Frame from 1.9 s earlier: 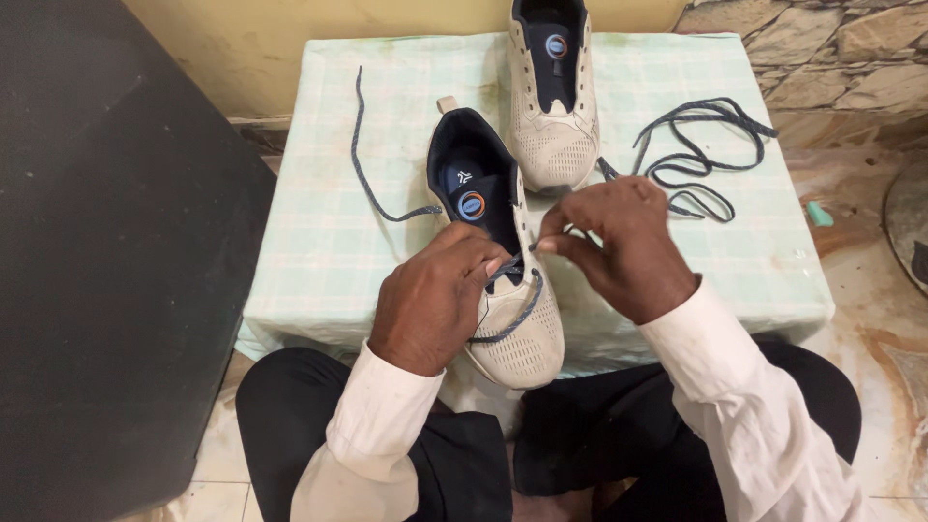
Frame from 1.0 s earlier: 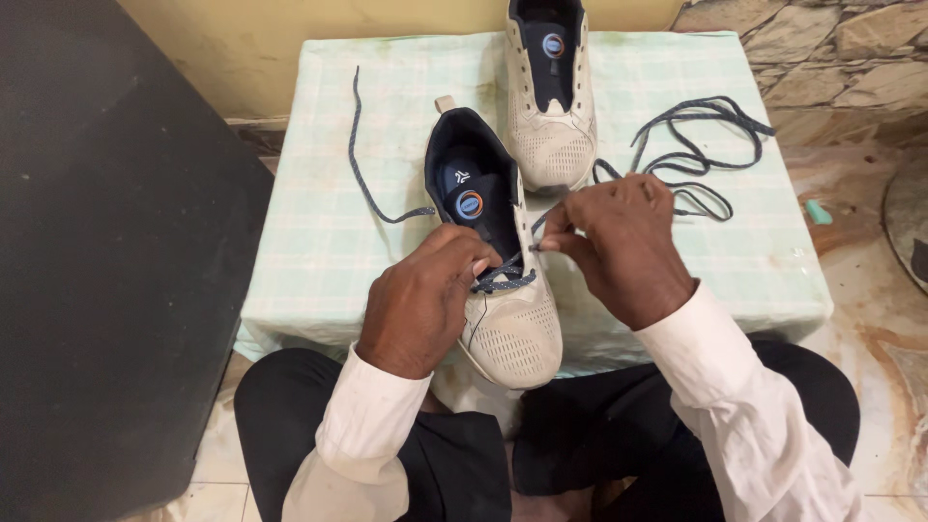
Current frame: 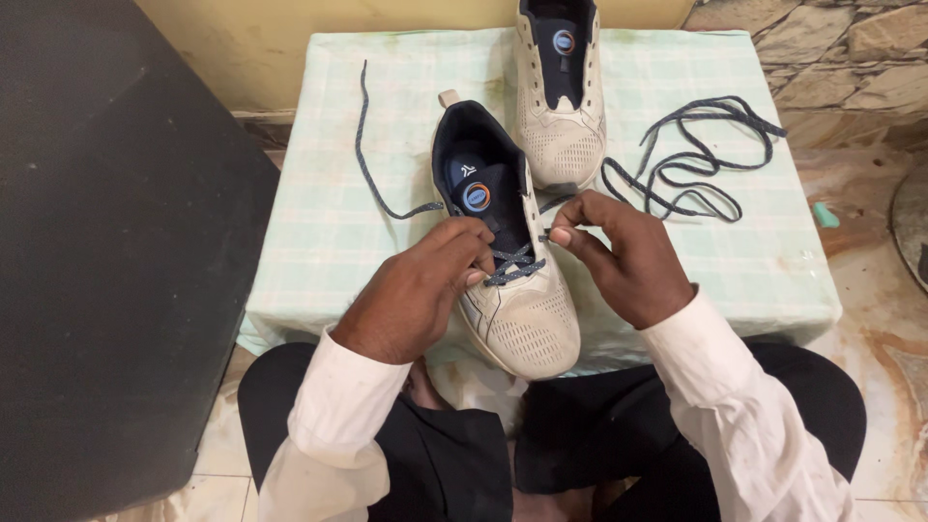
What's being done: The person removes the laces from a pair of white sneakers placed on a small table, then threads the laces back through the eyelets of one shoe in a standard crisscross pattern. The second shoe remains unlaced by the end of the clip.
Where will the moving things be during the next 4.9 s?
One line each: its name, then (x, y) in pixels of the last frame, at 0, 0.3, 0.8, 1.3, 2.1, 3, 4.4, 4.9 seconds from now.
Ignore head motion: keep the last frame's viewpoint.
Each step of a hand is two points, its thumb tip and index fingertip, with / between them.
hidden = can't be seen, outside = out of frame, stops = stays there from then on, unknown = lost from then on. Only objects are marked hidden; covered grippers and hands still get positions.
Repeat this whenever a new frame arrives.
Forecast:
dark blue shoelace: (519, 260) (518, 259) (524, 262) (538, 261) (550, 253) (479, 266) (475, 267) (484, 278)
left hand: (481, 276)/(490, 251) (474, 276)/(484, 257) (492, 288)/(492, 266) (527, 282)/(535, 233) (568, 293)/(561, 238) (376, 331)/(365, 311) (217, 319)/(226, 338) (237, 381)/(240, 399)
right hand: (556, 237)/(564, 230) (560, 239)/(567, 237) (565, 241)/(573, 241) (574, 257)/(578, 246) (607, 259)/(606, 257) (691, 311)/(668, 302) (693, 315)/(679, 304) (524, 301)/(525, 270)

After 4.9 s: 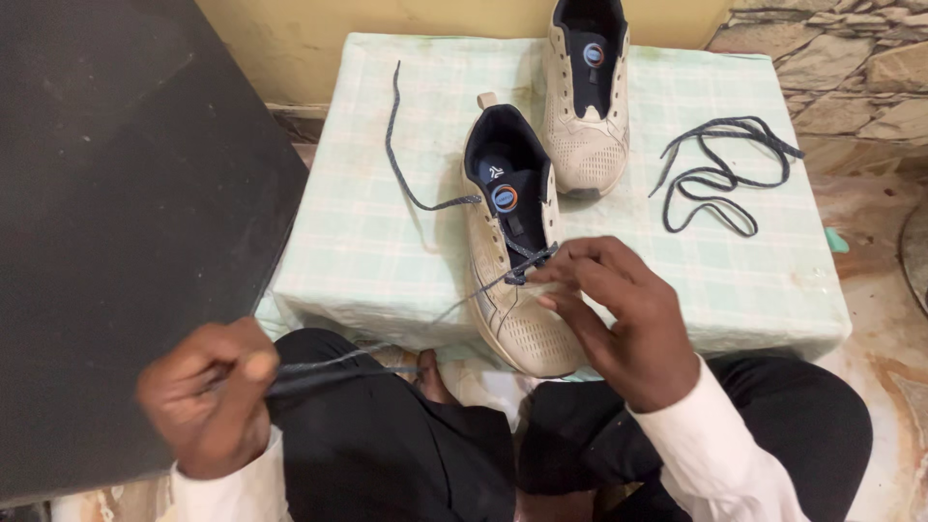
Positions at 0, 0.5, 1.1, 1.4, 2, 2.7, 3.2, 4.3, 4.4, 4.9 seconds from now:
dark blue shoelace: (508, 274) (500, 265) (514, 263) (524, 260) (506, 274) (510, 284) (532, 277) (530, 266) stops
left hand: (264, 362)/(265, 381) (236, 324)/(230, 364) (494, 285)/(484, 254) (511, 275)/(504, 276) (492, 277)/(497, 304) (454, 313)/(458, 324) (436, 311)/(438, 327) (486, 330)/(481, 332) (479, 329)/(477, 333) (477, 322)/(478, 320)
right hand: (545, 299)/(547, 269) (536, 266)/(537, 238) (537, 256)/(539, 243) (544, 261)/(538, 240) (518, 279)/(516, 262) (531, 298)/(521, 267) (665, 232)/(662, 212) (523, 329)/(516, 313) (533, 324)/(529, 310) (529, 342)/(528, 308)

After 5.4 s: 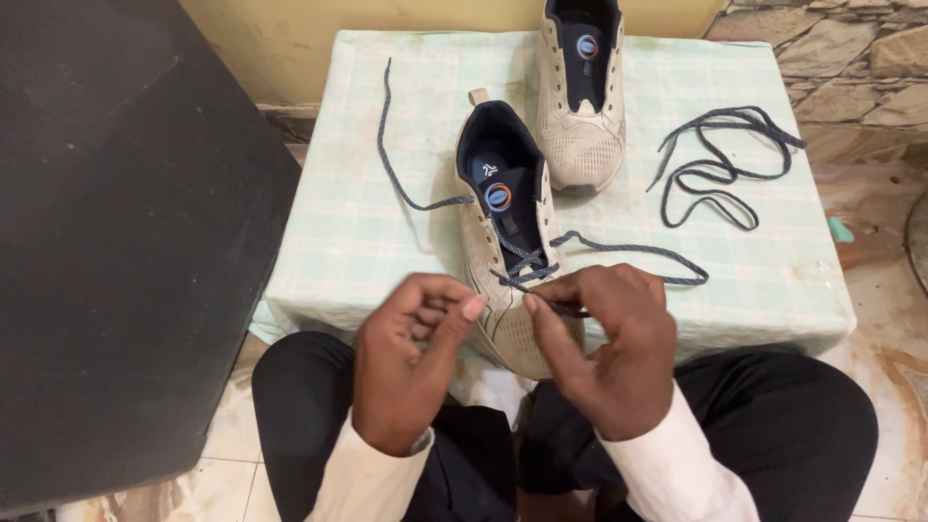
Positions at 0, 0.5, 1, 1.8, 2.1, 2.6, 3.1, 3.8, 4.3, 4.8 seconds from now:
dark blue shoelace: (529, 265) (530, 264) (512, 275) (514, 269) (511, 274) (521, 272) (528, 258) (550, 265) (542, 270) (550, 270)
left hand: (480, 301)/(471, 294) (484, 301)/(491, 300) (477, 272)/(474, 284) (486, 268)/(480, 275) (486, 259)/(480, 268) (495, 258)/(489, 204) (479, 270)/(503, 246) (551, 237)/(550, 221) (543, 214)/(539, 207) (544, 231)/(545, 234)
right hand: (534, 309)/(543, 298) (483, 326)/(495, 320) (520, 267)/(514, 247) (509, 279)/(502, 253) (512, 274)/(507, 251) (528, 254)/(522, 242) (611, 190)/(600, 169) (588, 221)/(592, 202) (545, 255)/(575, 212) (565, 243)/(572, 218)

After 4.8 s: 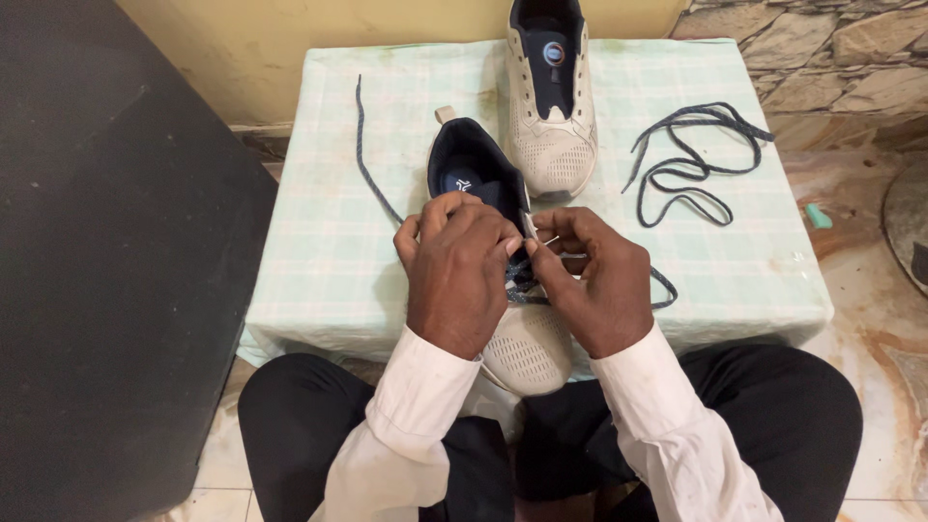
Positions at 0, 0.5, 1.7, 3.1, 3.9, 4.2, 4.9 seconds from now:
dark blue shoelace: (519, 276) (520, 274) (521, 278) (515, 262) stops
left hand: (511, 238)/(513, 240) (509, 240)/(513, 245) (506, 239)/(514, 237) (466, 256)/(494, 244) (468, 259)/(491, 248) stops
right hand: (534, 247)/(540, 222) (535, 250)/(541, 224) (539, 238)/(538, 230) (604, 173)/(618, 168) (545, 219)/(556, 212) (667, 138)/(685, 138) (574, 184)/(584, 185)

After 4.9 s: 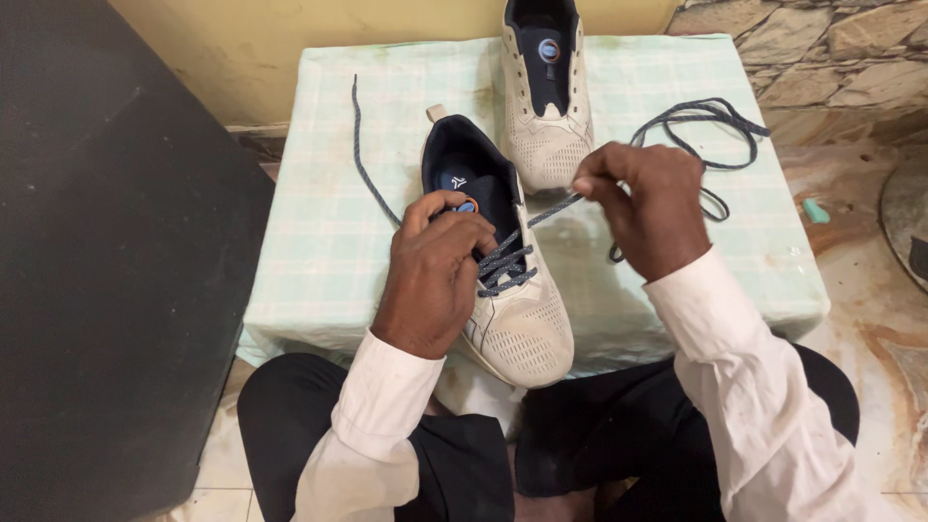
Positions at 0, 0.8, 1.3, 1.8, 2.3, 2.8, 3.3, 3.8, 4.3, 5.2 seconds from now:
left hand: (460, 259)/(483, 248) (491, 251)/(505, 247) (504, 261)/(496, 267) (492, 250)/(483, 258) (476, 238)/(471, 231) (480, 255)/(477, 243) (568, 460)/(582, 449) (585, 513)/(595, 497) (577, 479)/(585, 458) (514, 358)/(497, 333)
right hand: (570, 182)/(579, 182) (541, 224)/(544, 221) (540, 225)/(542, 226) (554, 206)/(554, 214) (564, 204)/(562, 215) (570, 222)/(568, 228) (564, 241)/(560, 245) (562, 240)/(557, 240) (589, 247)/(584, 246) (619, 346)/(598, 334)

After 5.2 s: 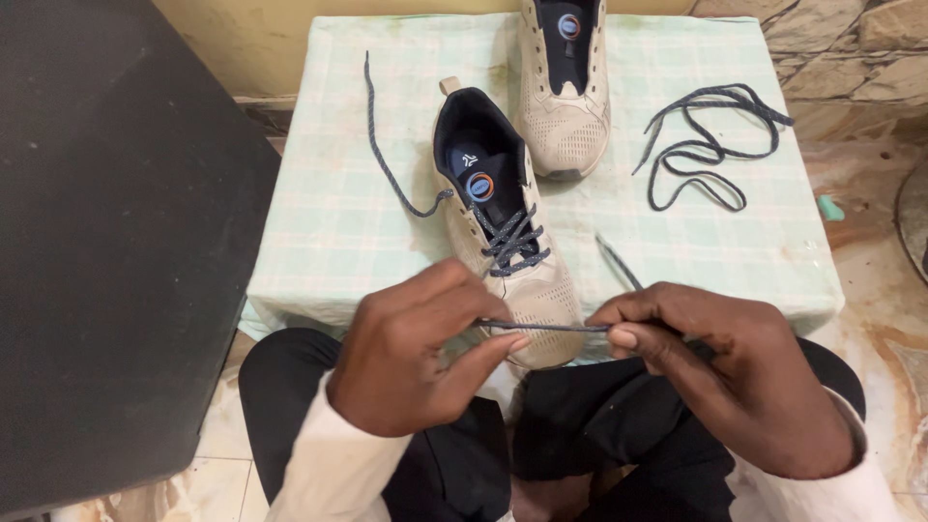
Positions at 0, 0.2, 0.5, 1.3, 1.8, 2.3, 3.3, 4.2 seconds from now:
dark blue shoelace: (510, 249) (489, 247) (483, 247) (471, 240) (464, 240) (459, 241) (476, 258) (488, 257)
left hand: (519, 343)/(503, 316) (457, 354)/(434, 334) (390, 354)/(363, 349) (353, 286)/(334, 303) (492, 354)/(495, 324) (419, 282)/(424, 279) (457, 239)/(453, 246) (471, 242)/(462, 182)
right hand: (626, 336)/(605, 323) (650, 349)/(624, 329) (659, 344)/(631, 328) (648, 322)/(623, 296) (515, 342)/(512, 321) (517, 230)/(502, 205) (495, 247)/(482, 223) (497, 231)/(487, 217)

